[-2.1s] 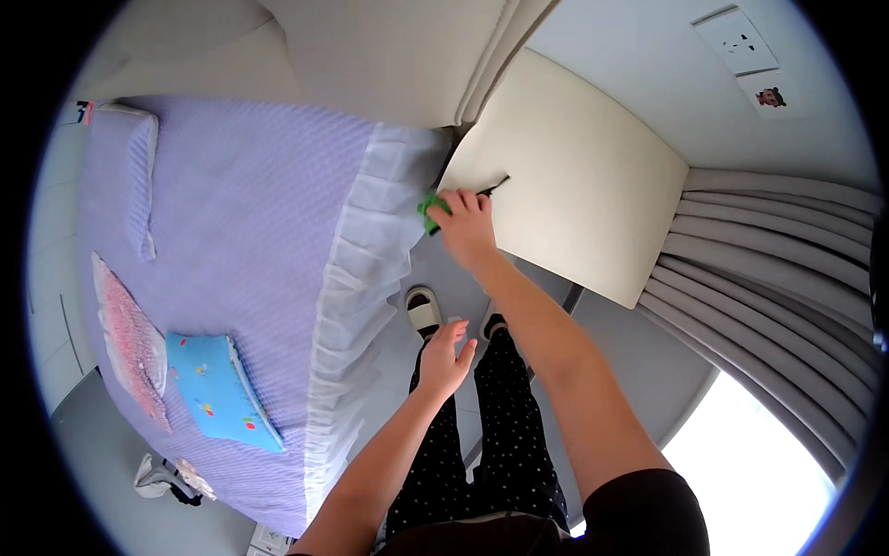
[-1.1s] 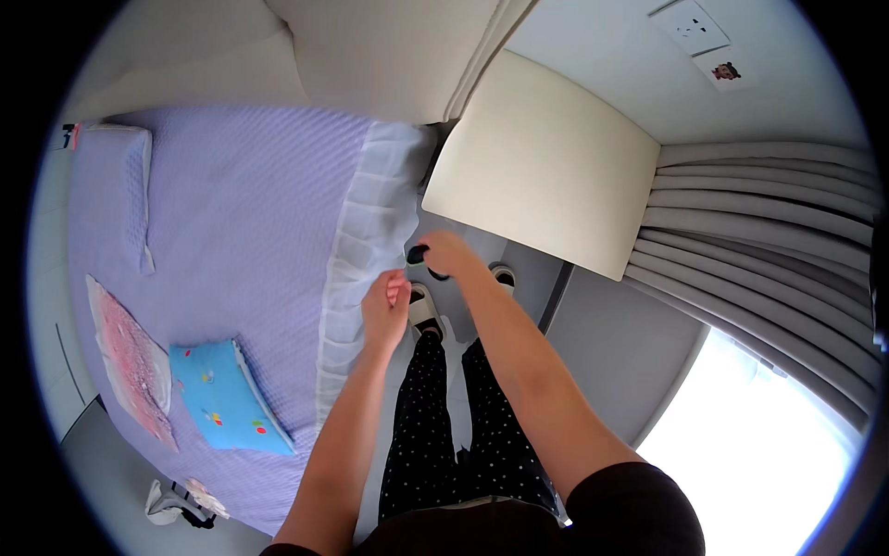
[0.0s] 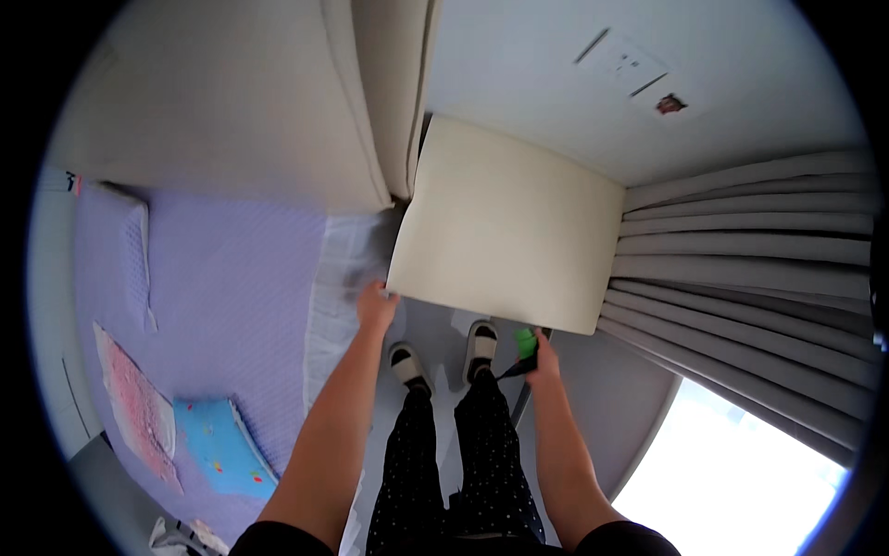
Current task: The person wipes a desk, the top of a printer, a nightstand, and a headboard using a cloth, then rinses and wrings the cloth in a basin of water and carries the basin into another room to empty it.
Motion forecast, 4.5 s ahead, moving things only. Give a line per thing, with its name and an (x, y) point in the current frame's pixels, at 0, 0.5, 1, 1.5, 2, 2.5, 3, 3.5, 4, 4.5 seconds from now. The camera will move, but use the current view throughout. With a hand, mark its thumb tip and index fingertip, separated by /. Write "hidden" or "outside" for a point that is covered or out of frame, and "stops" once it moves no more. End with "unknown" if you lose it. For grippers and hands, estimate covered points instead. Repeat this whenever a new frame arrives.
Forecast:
green and dark gray cloth: (525, 350) (508, 381) outside outside (834, 297) (712, 136) (694, 111) (576, 57) hidden hidden
left hand: (400, 289)/(387, 286) (467, 430)/(467, 408) outside/(331, 546) outside (768, 447)/(844, 318) (822, 264)/(814, 188) (721, 309)/(710, 218) (503, 456)/(501, 364) unknown
right hand: (544, 324)/(536, 333) (532, 368)/(516, 353) outside unknown

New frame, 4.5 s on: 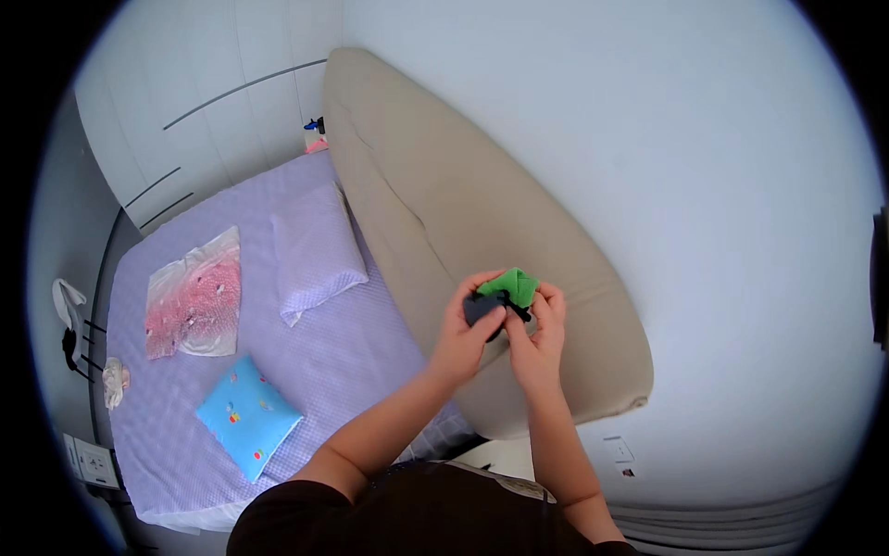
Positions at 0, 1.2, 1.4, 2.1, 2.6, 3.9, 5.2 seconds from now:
green and dark gray cloth: (501, 299) (413, 93) (429, 88) (482, 122) (577, 203) (449, 532) hidden
left hand: (502, 308)/(497, 271) (413, 99)/(415, 84) (428, 90)/(432, 83) (480, 126)/(485, 115) (574, 212)/(585, 200) (422, 525)/(437, 514) unknown
right hand: (513, 308)/(522, 286) (507, 271)/(525, 266) (515, 245)/(536, 230) (522, 247)/(543, 239) (534, 281)/(561, 261) (505, 547)/(499, 540) unknown

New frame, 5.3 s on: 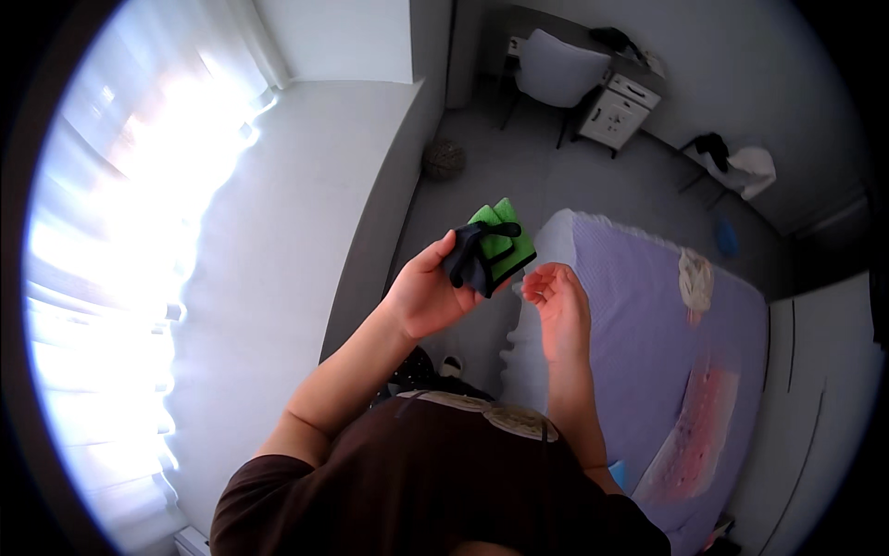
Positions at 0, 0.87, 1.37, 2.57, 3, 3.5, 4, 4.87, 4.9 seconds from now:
green and dark gray cloth: (489, 249) (606, 57) (660, 61) (739, 188) (674, 157) (597, 159) (577, 198) stops
left hand: (450, 229)/(494, 229) (597, 43)/(609, 54) (656, 51)/(663, 60) (745, 190)/(739, 194) (681, 163)/(670, 162) (601, 164)/(593, 164) (581, 203)/(575, 204) stops
right hand: (563, 270)/(541, 272) (632, 90)/(625, 89) (681, 80)/(677, 80) (720, 177)/(719, 176) (645, 136)/(646, 137) (556, 166)/(554, 167) (523, 210)/(519, 211) stops

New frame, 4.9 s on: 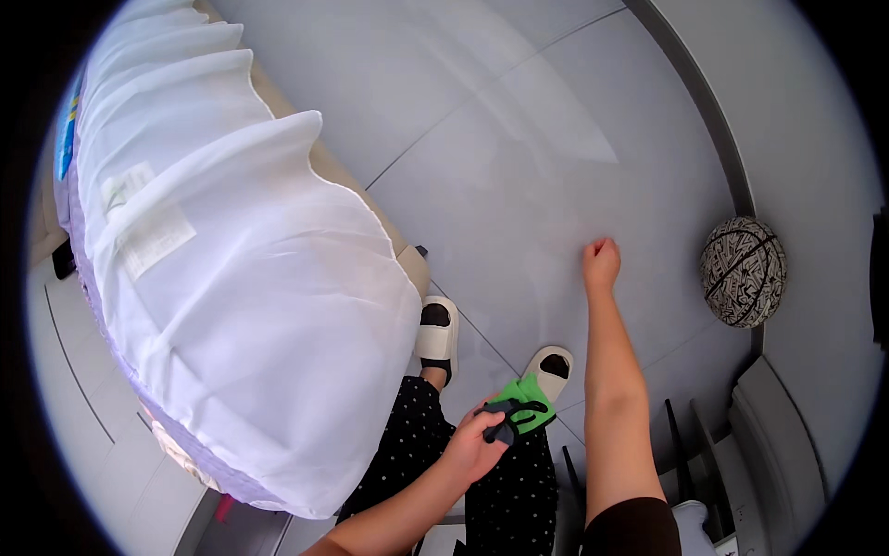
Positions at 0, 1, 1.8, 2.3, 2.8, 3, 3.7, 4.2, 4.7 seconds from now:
green and dark gray cloth: (517, 411) hidden outside outside outside outside (313, 534) (315, 494) (313, 487)
right hand: (593, 240)/(596, 243) outside outside outside outside outside (296, 518)/(297, 518) (295, 465)/(295, 464) (291, 503)/(282, 498)

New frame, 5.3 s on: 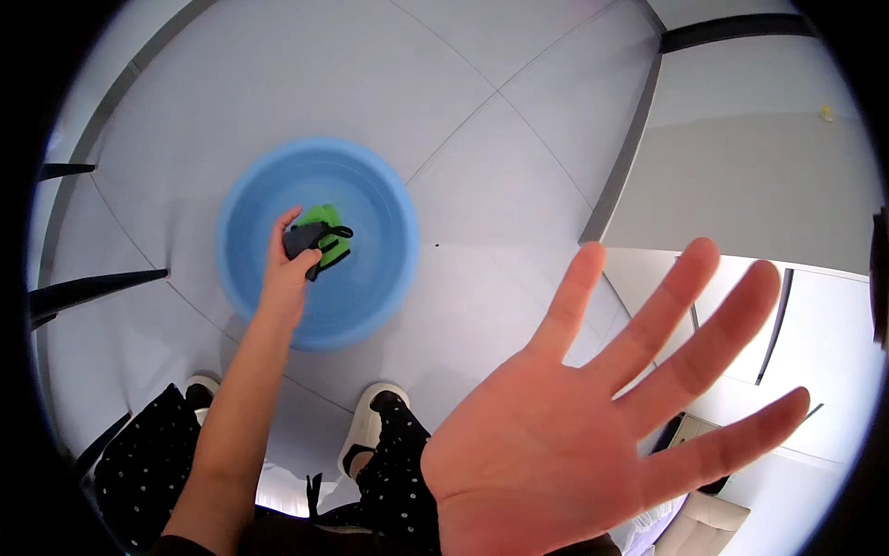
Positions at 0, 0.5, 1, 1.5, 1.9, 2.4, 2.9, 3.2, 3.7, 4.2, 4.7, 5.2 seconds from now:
green and dark gray cloth: (318, 240) (354, 233) (315, 212) (326, 190) (309, 210) (341, 219) (368, 178) (387, 170) (385, 173) (380, 192) (418, 150) (404, 152)
left hand: (316, 244)/(311, 211) (339, 225)/(347, 196) (302, 194)/(306, 197) (299, 185)/(311, 181) (290, 194)/(288, 204) (307, 236)/(302, 232) (367, 191)/(365, 165) (387, 189)/(383, 152) (385, 187)/(379, 159) (357, 174)/(358, 167) (397, 134)/(407, 137) (386, 148)/(388, 145)
right hand: (730, 537)/(775, 325) (701, 456)/(653, 236) (729, 392)/(674, 207) (638, 307)/(671, 213) (282, 239)/(362, 146) (366, 203)/(372, 201) (371, 191)/(374, 165) (386, 181)/(388, 157) (387, 183)/(389, 160) (404, 178)/(402, 174) (438, 149)/(434, 147) (427, 159)/(418, 156)

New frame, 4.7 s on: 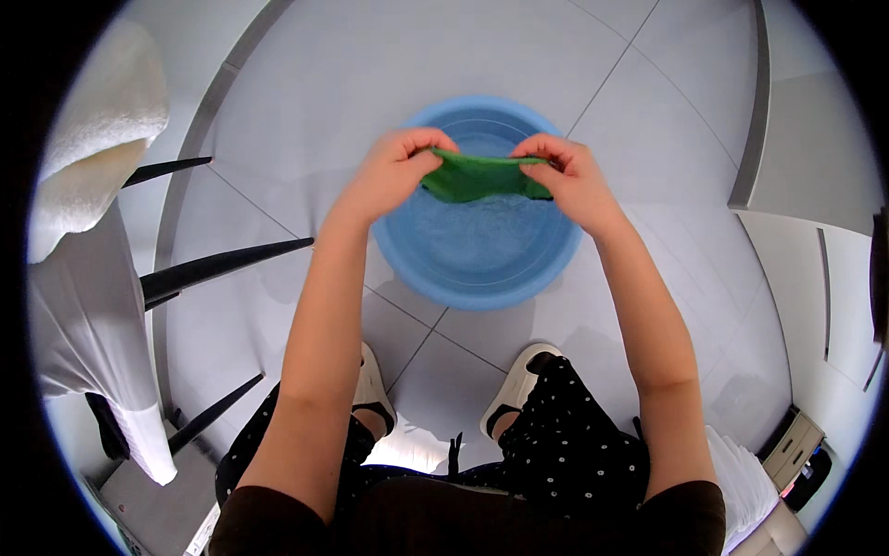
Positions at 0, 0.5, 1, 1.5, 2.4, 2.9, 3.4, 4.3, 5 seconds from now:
green and dark gray cloth: (483, 177) (475, 165) (459, 181) (466, 181) (476, 218) (477, 257) (488, 228) (504, 172) (473, 189)
left hand: (436, 158)/(457, 157) (437, 170)/(445, 161) (473, 234)/(476, 222) (426, 186)/(431, 188) (449, 200)/(474, 205) (466, 207)/(484, 216) (473, 205)/(471, 205) (432, 139)/(426, 149) (436, 154)/(417, 142)
right hand: (526, 163)/(517, 159) (521, 168)/(503, 165) (487, 213)/(502, 193) (491, 211)/(494, 188) (458, 214)/(480, 212) (467, 213)/(478, 234) (489, 220)/(503, 216) (569, 167)/(551, 148) (531, 178)/(527, 163)

